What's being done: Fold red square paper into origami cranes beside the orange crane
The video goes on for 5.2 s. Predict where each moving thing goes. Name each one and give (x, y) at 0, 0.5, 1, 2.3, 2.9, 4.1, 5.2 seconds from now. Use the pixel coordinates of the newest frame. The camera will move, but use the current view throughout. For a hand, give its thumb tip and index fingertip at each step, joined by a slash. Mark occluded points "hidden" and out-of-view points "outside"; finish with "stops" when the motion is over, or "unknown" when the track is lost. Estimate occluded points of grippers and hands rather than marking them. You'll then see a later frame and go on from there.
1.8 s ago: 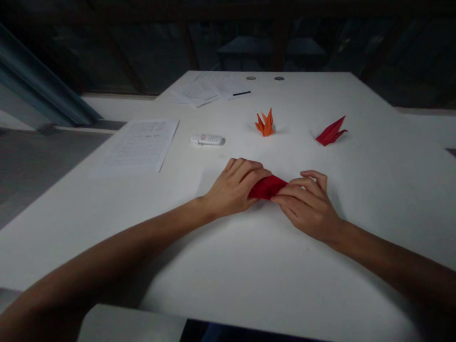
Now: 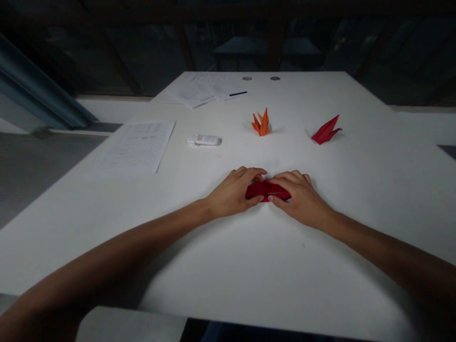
red origami crane: (266, 192) (266, 192) (265, 193) (266, 194) (266, 195) (275, 180) (273, 185)
left hand: (262, 199)/(267, 174) (264, 199)/(267, 178) (264, 200)/(267, 182) (264, 197)/(264, 193) (264, 200)/(263, 199) (276, 186)/(260, 184) (274, 186)/(264, 165)
right hand: (271, 196)/(267, 184) (271, 196)/(267, 192) (271, 197)/(269, 196) (271, 197)/(267, 196) (271, 196)/(269, 198) (275, 185)/(274, 179) (276, 182)/(278, 182)

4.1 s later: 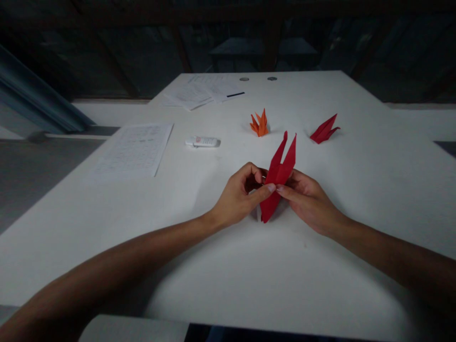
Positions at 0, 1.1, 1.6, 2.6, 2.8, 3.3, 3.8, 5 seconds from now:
left hand: (277, 187)/(260, 186) (274, 187)/(264, 166) (270, 186)/(272, 181) (268, 185)/(270, 182) (269, 184)/(268, 185) (269, 188)/(264, 158) (271, 191)/(270, 171) (271, 190)/(268, 177)
right hand: (276, 186)/(274, 180) (277, 183)/(278, 183) (282, 183)/(279, 175) (281, 189)/(275, 182) (279, 186)/(278, 183) (277, 187)/(277, 168) (278, 189)/(275, 178) (291, 180)/(291, 172)

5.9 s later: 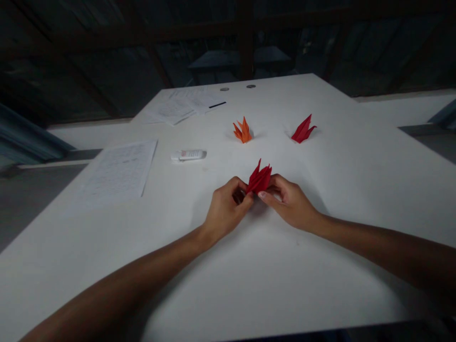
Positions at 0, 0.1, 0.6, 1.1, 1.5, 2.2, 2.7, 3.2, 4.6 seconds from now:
red origami crane: (259, 180) (261, 181) (264, 182) (264, 206) (263, 200) (255, 184) (256, 187) (262, 197) (262, 197)
left hand: (253, 194)/(249, 195) (257, 198)/(255, 196) (255, 196)/(259, 199) (257, 215)/(265, 210) (253, 210)/(264, 205) (251, 197)/(245, 176) (255, 195)/(248, 173) (259, 201)/(258, 175) (259, 201)/(258, 182)
right hand: (260, 193)/(259, 188) (262, 191)/(260, 189) (265, 190)/(266, 186) (271, 200)/(266, 203) (270, 200)/(266, 197) (260, 199)/(262, 193) (263, 197)/(264, 180) (272, 185)/(264, 180) (272, 177)/(268, 179)

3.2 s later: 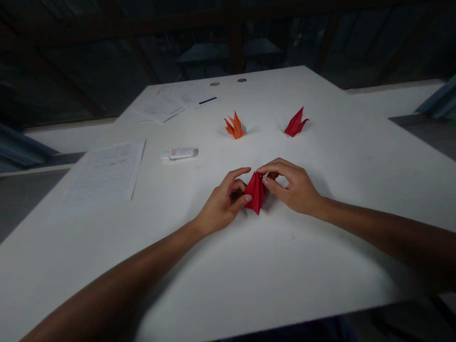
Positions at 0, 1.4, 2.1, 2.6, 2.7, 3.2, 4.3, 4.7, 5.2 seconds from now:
left hand: (253, 197)/(251, 171) (252, 197)/(251, 178) (253, 200)/(252, 179) (248, 192)/(244, 174) (248, 191)/(244, 174) (244, 191)/(245, 177) (247, 195)/(247, 178) stops
right hand: (265, 181)/(257, 176) (264, 172)/(261, 174) (264, 182)/(264, 177) (262, 182)/(258, 174) (262, 183)/(258, 174) (262, 184)/(260, 172) (261, 186)/(261, 182) (263, 182)/(262, 181) (264, 184)/(266, 174)

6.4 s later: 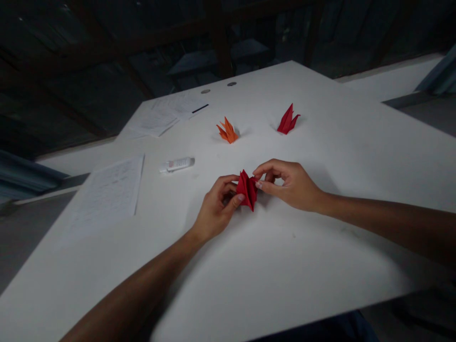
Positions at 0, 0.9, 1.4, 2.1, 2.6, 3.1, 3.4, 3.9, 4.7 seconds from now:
left hand: (244, 197)/(240, 180) (238, 196)/(238, 190) (240, 196)/(239, 187) (241, 196)/(238, 187) (241, 196)/(237, 184) (241, 196)/(237, 183) (242, 197)/(240, 185) stops
right hand: (257, 185)/(254, 177) (256, 188)/(257, 180) (263, 187)/(255, 189) (260, 186)/(254, 186) (259, 184)/(259, 178) (262, 189)/(257, 177) (260, 188)/(255, 179) (259, 186)/(254, 181) (257, 189)/(255, 188)

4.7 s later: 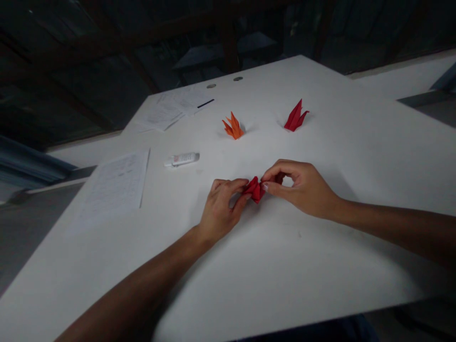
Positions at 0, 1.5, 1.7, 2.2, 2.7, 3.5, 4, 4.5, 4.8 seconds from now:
right hand: (264, 186)/(262, 185) (261, 183)/(261, 182) (262, 180)/(262, 179) (266, 184)/(256, 178) (271, 185)/(262, 185) (268, 186)/(262, 187) (269, 182)/(264, 185) (271, 189)/(258, 185) (274, 183)/(260, 183)

